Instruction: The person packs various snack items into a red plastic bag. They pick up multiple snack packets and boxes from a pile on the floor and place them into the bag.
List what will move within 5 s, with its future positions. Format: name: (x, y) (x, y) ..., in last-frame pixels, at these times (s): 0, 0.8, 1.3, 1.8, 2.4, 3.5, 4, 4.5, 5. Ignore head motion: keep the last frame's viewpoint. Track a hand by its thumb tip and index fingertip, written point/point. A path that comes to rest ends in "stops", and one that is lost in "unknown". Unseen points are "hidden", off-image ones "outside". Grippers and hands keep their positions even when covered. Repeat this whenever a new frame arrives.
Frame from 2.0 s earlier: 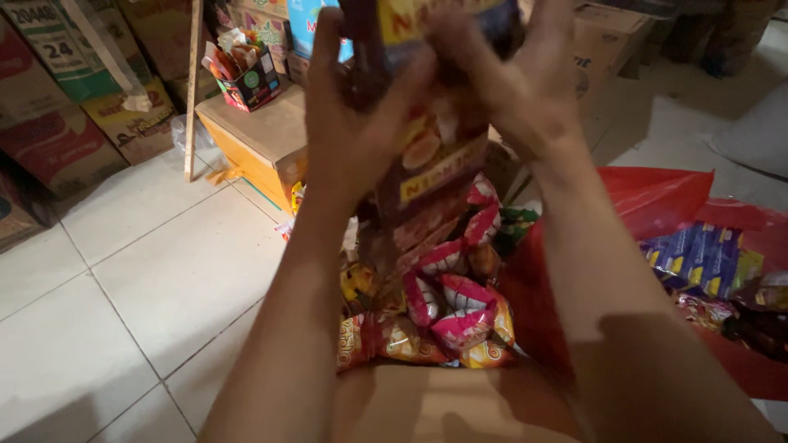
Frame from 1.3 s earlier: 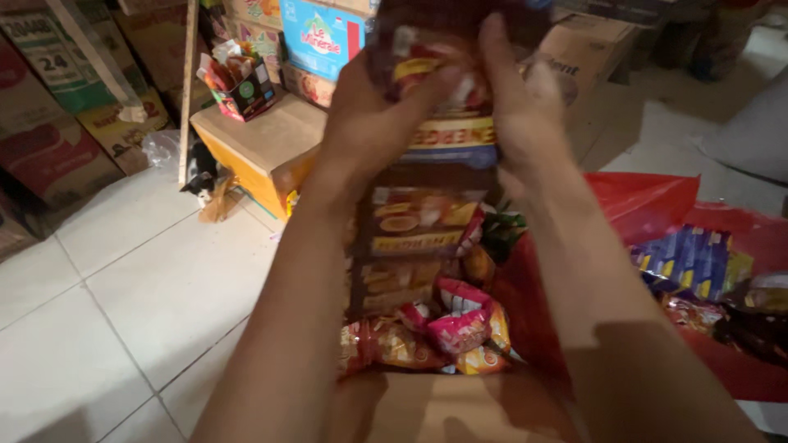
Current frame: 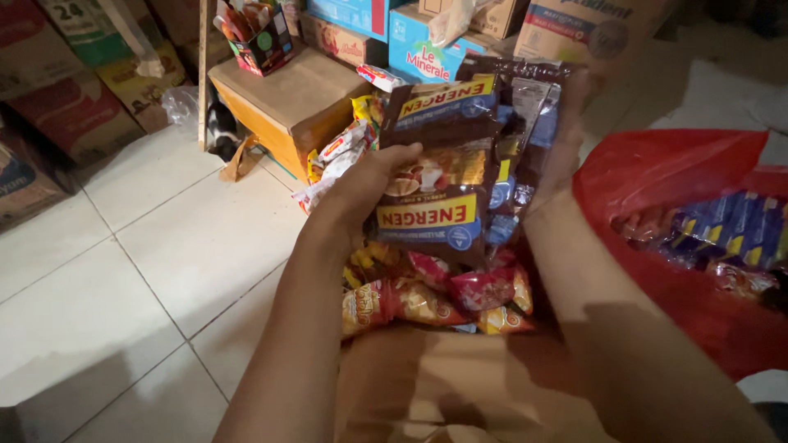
strip of brown Energen sachets: (458, 160) (464, 186) (419, 194) (406, 159) (413, 191) outside outside (713, 214) (729, 236)
red plastic bag: (677, 240) (677, 240) (677, 240) (677, 240) (677, 240) (728, 293) (731, 285) (728, 273) (745, 277)
left hand: (416, 147)/(432, 163) (429, 189)/(432, 208) (375, 184)/(398, 178) (375, 181)/(404, 173) (387, 171)/(406, 171) (728, 135)/(701, 127) (662, 119)/(646, 124) (620, 135)/(622, 103) (626, 129)/(618, 80)
right hand: (584, 82)/(517, 65) (515, 90)/(489, 75) (415, 221)/(399, 199) (397, 161)/(451, 112) (446, 206)/(477, 178) outside outside (763, 212)/(748, 192) (787, 224)/(754, 220)

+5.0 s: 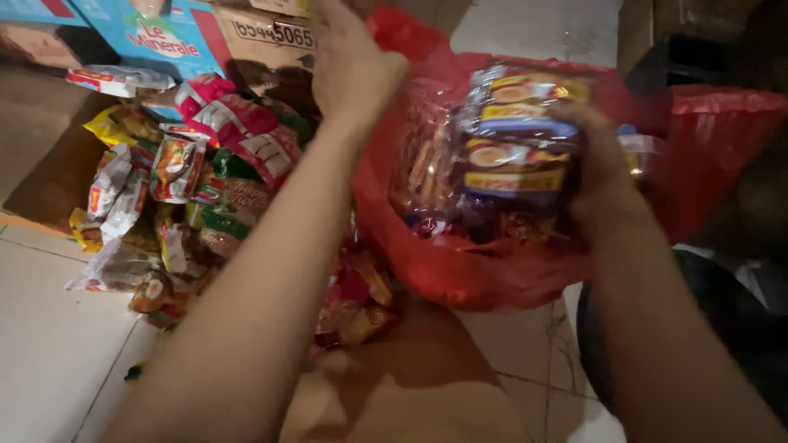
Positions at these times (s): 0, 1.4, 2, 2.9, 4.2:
strip of brown Energen sachets: (517, 138) (548, 134) (519, 147) (504, 116) (481, 121)
red plastic bag: (529, 191) (535, 208) (533, 212) (517, 188) (510, 197)
left hand: (383, 52)/outside (437, 183)/(436, 190) (452, 89)/(460, 106) (524, 152)/(530, 104) (472, 161)/(456, 117)
right hand: (554, 111)/(533, 109) (565, 127)/(618, 118) (543, 119)/(532, 121) (699, 165)/(786, 177) (492, 120)/(505, 58)

